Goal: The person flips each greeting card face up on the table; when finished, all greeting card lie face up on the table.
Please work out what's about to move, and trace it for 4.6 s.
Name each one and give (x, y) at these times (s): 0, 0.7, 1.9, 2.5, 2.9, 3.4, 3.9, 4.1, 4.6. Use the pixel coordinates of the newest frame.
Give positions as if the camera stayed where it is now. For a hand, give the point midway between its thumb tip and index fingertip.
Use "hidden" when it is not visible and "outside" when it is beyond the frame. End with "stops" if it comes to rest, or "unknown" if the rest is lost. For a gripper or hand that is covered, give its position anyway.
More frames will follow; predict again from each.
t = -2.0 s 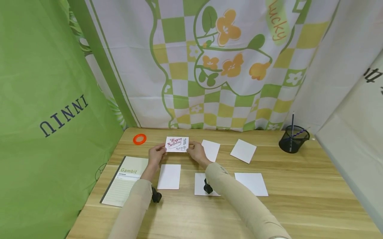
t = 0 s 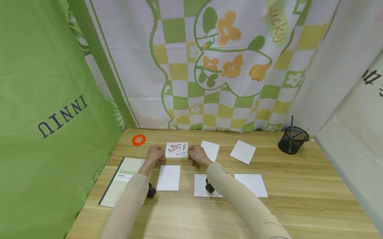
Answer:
left hand: (168, 151) (196, 156) (206, 157) (207, 158) (209, 160) (211, 163) (206, 162) (205, 161) (202, 153)
right hand: (192, 150) (213, 144) (219, 144) (220, 145) (221, 146) (224, 145) (224, 147) (223, 147) (218, 145)

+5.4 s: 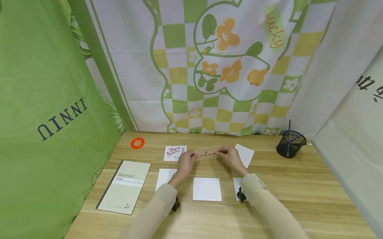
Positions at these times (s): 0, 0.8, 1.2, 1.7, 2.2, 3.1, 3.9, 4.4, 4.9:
peach greeting card with Chinese text: (207, 153) (203, 148) (202, 148) (203, 152) (208, 162) (208, 151) (208, 154) stops
right hand: (219, 152) (215, 153) (212, 157) (217, 154) (220, 152) (222, 153) (221, 157) stops

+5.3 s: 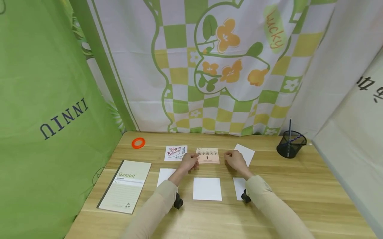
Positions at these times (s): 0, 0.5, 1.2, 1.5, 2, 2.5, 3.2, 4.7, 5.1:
left hand: (201, 156) (217, 161) (234, 161) (239, 162) (239, 166) (239, 165) (235, 166) (231, 157) (231, 155)
right hand: (227, 154) (241, 149) (248, 150) (249, 150) (250, 150) (253, 151) (254, 152) (253, 155) (252, 159)

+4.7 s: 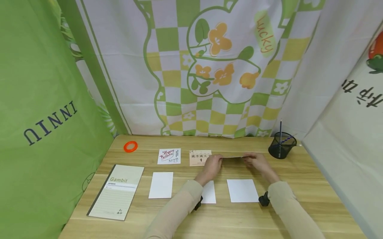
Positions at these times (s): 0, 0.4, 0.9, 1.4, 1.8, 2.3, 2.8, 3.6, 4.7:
dark purple floral greeting card: (233, 157) (233, 158) (234, 156) (232, 153) (232, 152) (232, 158) (238, 170) (235, 158) (237, 159)
left hand: (224, 158) (224, 157) (224, 157) (224, 157) (230, 159) (227, 162) (229, 170) (227, 160) (228, 160)
right hand: (246, 156) (245, 160) (245, 159) (243, 162) (237, 164) (243, 161) (249, 161) stops

